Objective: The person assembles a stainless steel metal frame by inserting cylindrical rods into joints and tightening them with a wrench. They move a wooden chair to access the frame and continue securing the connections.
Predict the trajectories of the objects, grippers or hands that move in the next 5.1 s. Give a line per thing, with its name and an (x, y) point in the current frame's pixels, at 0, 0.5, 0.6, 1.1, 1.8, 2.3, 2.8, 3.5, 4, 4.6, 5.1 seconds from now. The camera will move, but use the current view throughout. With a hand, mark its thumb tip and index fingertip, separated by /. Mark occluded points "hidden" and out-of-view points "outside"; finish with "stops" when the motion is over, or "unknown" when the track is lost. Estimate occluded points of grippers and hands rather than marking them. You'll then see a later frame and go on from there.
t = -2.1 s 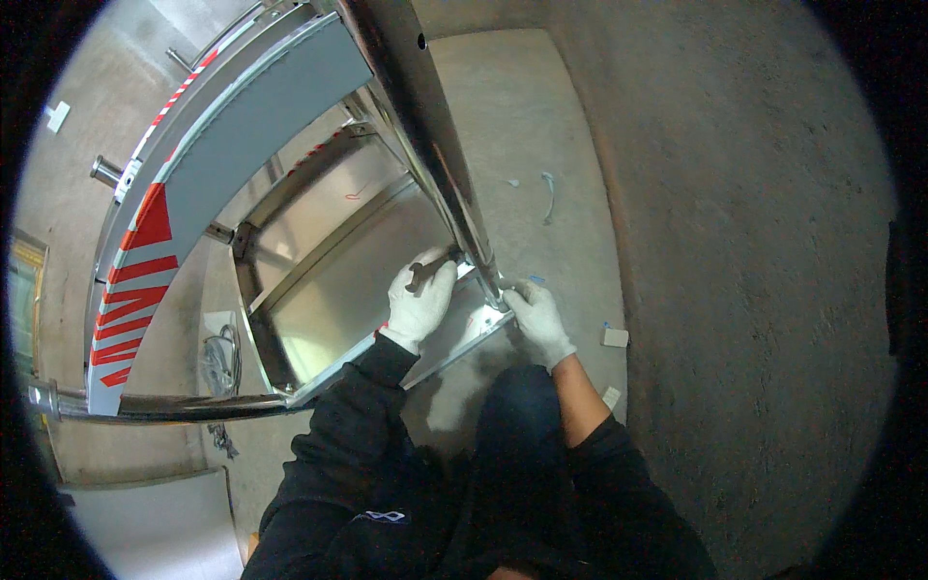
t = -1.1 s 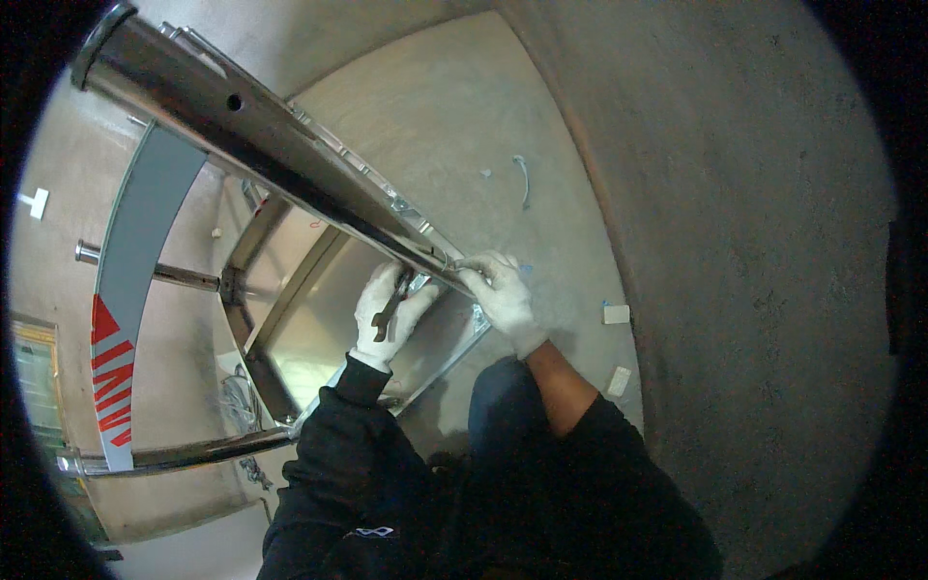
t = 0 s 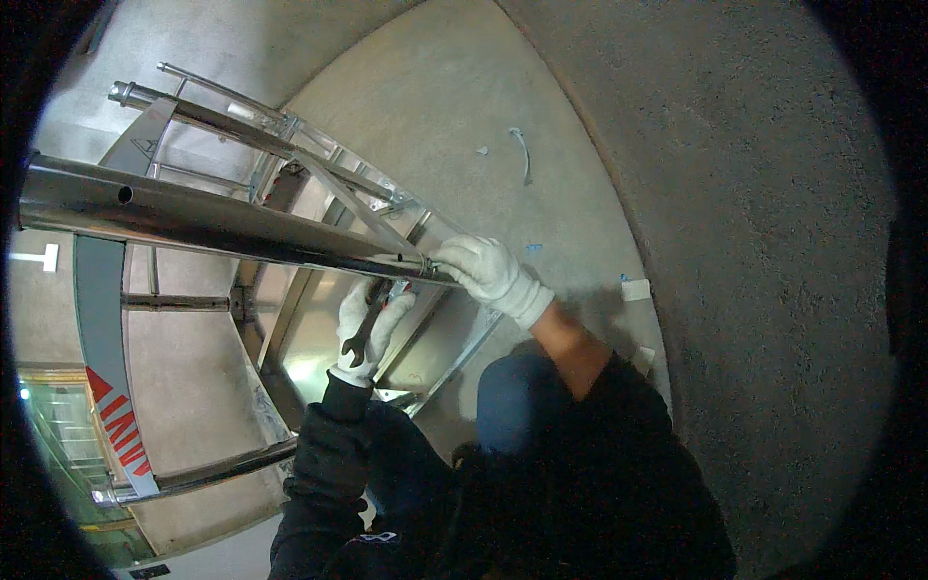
right hand: (445, 269)/(435, 257) (447, 267)/(430, 258) (448, 267)/(430, 257) (438, 277)/(433, 265) (429, 273)/(429, 262) (441, 272)/(439, 265) (440, 288)/(441, 282) (436, 271)/(437, 288) (435, 270)/(433, 293) (434, 277)/(448, 278) (451, 261)/(450, 251)

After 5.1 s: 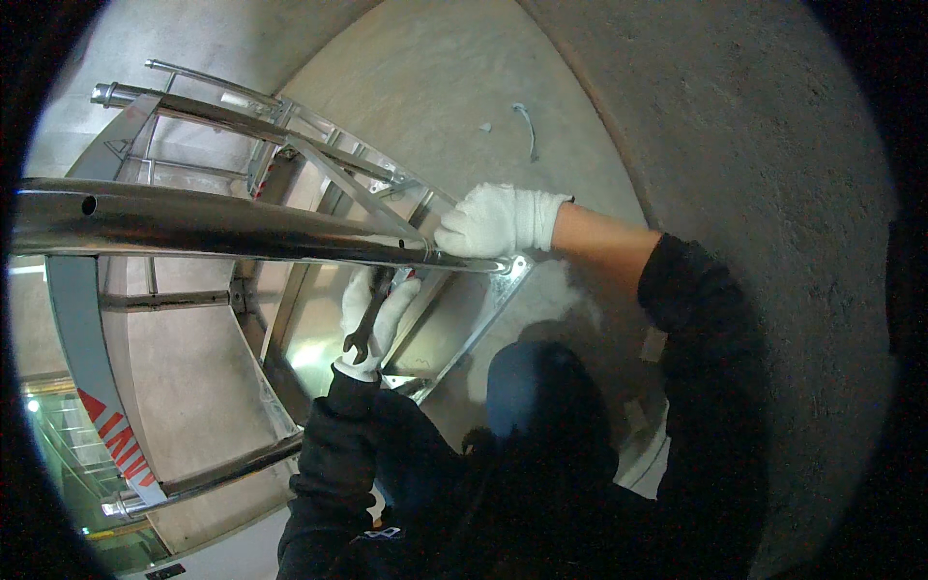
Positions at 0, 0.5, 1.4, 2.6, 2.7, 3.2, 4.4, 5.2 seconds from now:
right hand: (458, 244)/(456, 234) (459, 252)/(453, 256) (443, 264)/(442, 274) (455, 248)/(453, 237) (451, 252)/(450, 246) stops

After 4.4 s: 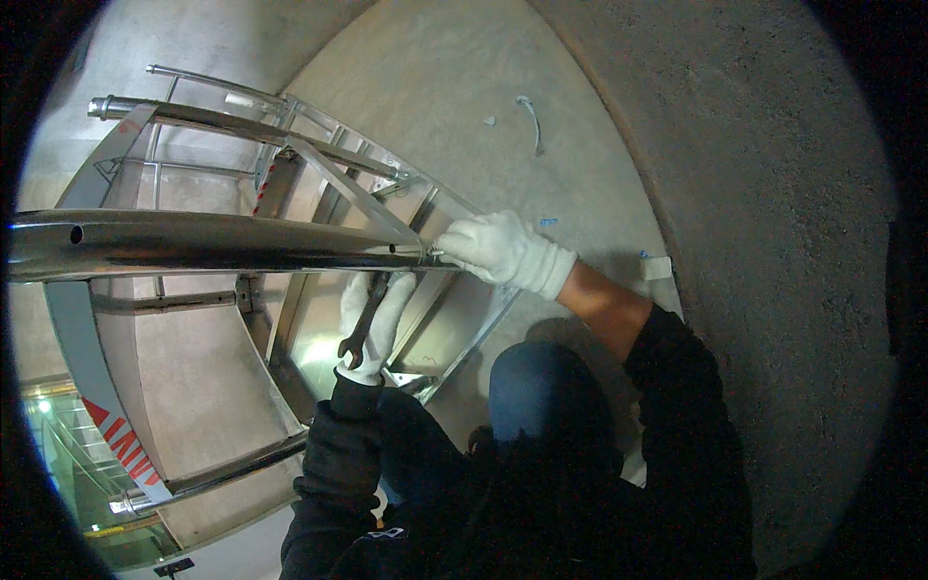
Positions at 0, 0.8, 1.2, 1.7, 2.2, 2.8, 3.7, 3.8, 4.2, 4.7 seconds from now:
right hand: (451, 259)/(446, 248) (453, 257)/(446, 247) (430, 253)/(434, 271) (437, 247)/(423, 261) (449, 241)/(434, 258) (439, 264)/(437, 269) (435, 263)/(437, 274) (437, 261)/(443, 265) (448, 276)/(452, 264) (454, 251)/(452, 242)

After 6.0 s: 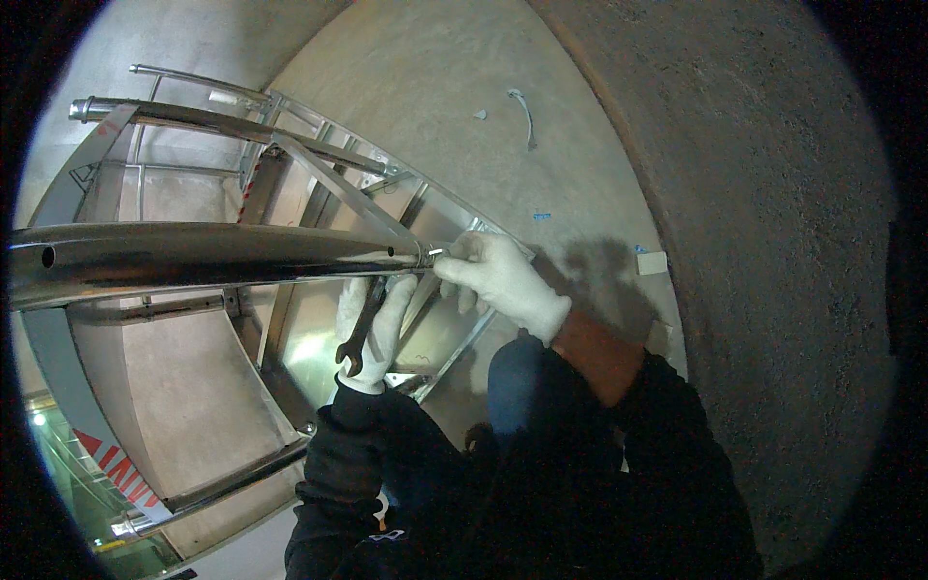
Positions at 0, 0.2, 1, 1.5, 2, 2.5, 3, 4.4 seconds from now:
right hand: (437, 265)/(446, 273) (433, 266)/(442, 273) (434, 265)/(435, 275) (449, 270)/(453, 264) (436, 242)/(437, 227) (450, 262)/(446, 260) (437, 257)/(436, 269) (449, 255)/(447, 247)

